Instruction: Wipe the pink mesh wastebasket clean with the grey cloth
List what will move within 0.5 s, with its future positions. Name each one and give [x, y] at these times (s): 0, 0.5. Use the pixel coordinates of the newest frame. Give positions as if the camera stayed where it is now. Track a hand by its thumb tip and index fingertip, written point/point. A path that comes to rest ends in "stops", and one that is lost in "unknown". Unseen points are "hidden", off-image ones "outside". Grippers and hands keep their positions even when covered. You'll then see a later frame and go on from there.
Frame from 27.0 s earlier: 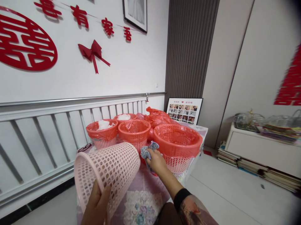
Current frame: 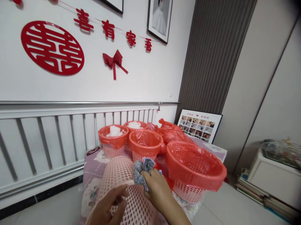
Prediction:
left hand: [127, 198]/[125, 183] [122, 188]/[127, 179]
right hand: [148, 186]/[140, 176] [135, 194]/[129, 177]

